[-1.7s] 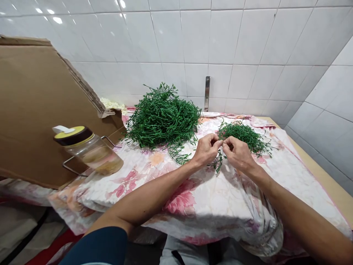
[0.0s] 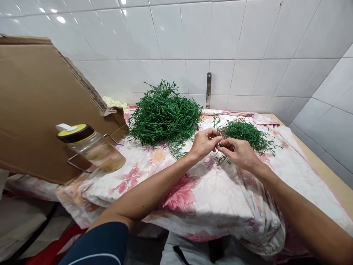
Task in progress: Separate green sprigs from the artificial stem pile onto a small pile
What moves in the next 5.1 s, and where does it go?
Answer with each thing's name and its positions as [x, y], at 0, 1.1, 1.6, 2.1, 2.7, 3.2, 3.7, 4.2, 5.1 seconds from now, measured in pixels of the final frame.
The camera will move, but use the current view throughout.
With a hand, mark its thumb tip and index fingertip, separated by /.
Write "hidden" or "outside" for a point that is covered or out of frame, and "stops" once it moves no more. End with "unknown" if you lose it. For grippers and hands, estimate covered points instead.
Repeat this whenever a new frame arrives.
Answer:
left hand: [225, 137]/[220, 140] [224, 136]/[220, 141] [222, 133]/[219, 135] [226, 138]/[223, 138] [222, 140]/[221, 142] [222, 142]/[223, 143] [225, 143]/[223, 146] [225, 143]/[226, 144] [226, 145]/[227, 147]
right hand: [218, 148]/[219, 150] [225, 141]/[226, 144] [226, 138]/[228, 143] [230, 137]/[231, 141] [226, 140]/[225, 140] [224, 144]/[225, 144] [230, 147]/[226, 145] [226, 146]/[227, 147] [228, 146]/[228, 150]

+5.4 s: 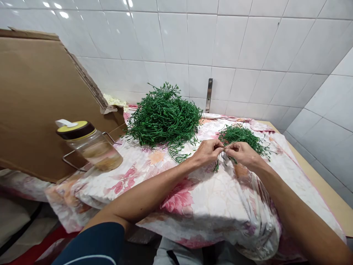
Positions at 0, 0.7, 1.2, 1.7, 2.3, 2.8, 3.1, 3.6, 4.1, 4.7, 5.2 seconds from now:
bunch of green artificial stems: [221, 157] [217, 148] [216, 145] [219, 149] [220, 151] [221, 154] [219, 155] [222, 158] [221, 149] [219, 155] [219, 152]
left hand: [223, 149]/[223, 151] [219, 140]/[218, 143] [221, 137]/[217, 142] [225, 140]/[220, 145] [225, 141]/[221, 147] [224, 144]/[220, 148] [222, 145]/[218, 150] [226, 147]/[220, 152] [226, 143]/[221, 146] [224, 146]/[220, 151] [224, 151]/[221, 151]
right hand: [224, 151]/[226, 155] [240, 137]/[241, 139] [257, 130]/[256, 130] [225, 145]/[225, 144] [223, 144]/[224, 148] [226, 145]/[225, 147] [225, 147]/[224, 149] [241, 137]/[240, 139] [255, 134]/[254, 127] [222, 153]/[219, 152] [224, 151]/[222, 151]

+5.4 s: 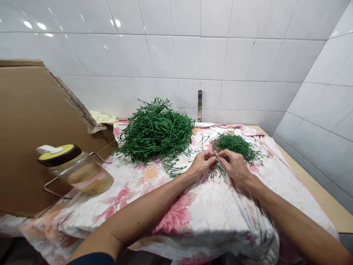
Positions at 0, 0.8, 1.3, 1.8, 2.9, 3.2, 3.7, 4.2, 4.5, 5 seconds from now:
right hand: [220, 158]/[217, 157] [219, 158]/[218, 157] [219, 158]/[218, 158] [220, 159]/[219, 159] [220, 158]/[219, 158] [218, 156]/[217, 159] [218, 158]/[217, 160] [216, 156]/[221, 160] [214, 154]/[218, 159] [214, 160]/[215, 159]

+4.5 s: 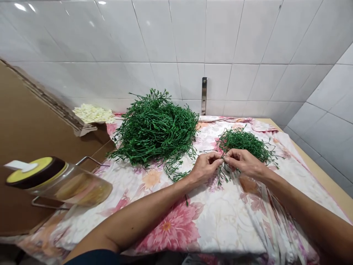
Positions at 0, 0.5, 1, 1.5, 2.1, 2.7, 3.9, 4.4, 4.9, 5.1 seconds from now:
right hand: [224, 159]/[228, 164] [224, 166]/[224, 163] [223, 167]/[222, 164] [225, 161]/[224, 163] [226, 162]/[223, 163] stops

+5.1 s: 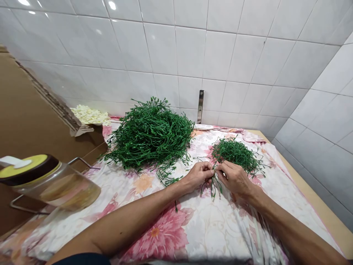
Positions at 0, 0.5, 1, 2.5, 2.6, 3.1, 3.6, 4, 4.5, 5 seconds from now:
bunch of green artificial stems: [215, 179] [213, 180] [213, 167] [214, 172] [214, 172] [214, 173] [214, 173] [214, 175] stops
green artificial sprig: hidden [219, 166] [239, 157] hidden hidden hidden hidden hidden hidden hidden
left hand: [218, 173]/[212, 173] [217, 176]/[213, 175] [215, 161]/[210, 164] [217, 164]/[214, 169] [217, 164]/[214, 170] [217, 165]/[215, 168] [218, 165]/[214, 169] [216, 166]/[214, 169] [216, 166]/[213, 169] [218, 167]/[214, 170]
right hand: [219, 170]/[218, 174] [223, 165]/[223, 169] [242, 152]/[239, 146] [218, 169]/[218, 173] [218, 168]/[219, 172] [215, 168]/[217, 172] [216, 165]/[221, 171] [215, 168]/[217, 172] [214, 168]/[220, 173] [216, 172]/[218, 174]

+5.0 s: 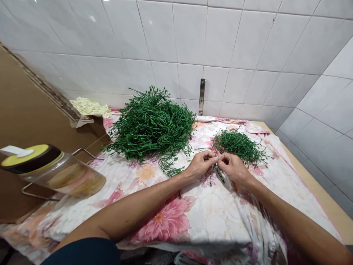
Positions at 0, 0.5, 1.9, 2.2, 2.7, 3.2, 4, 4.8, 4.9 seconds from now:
green artificial sprig: hidden hidden [230, 158] [238, 149] hidden hidden hidden hidden hidden
right hand: [218, 162]/[219, 165] [217, 160]/[220, 165] [231, 148]/[232, 150] [240, 144]/[240, 142] [220, 161]/[219, 158] [219, 165]/[220, 169] [220, 160]/[219, 163] stops

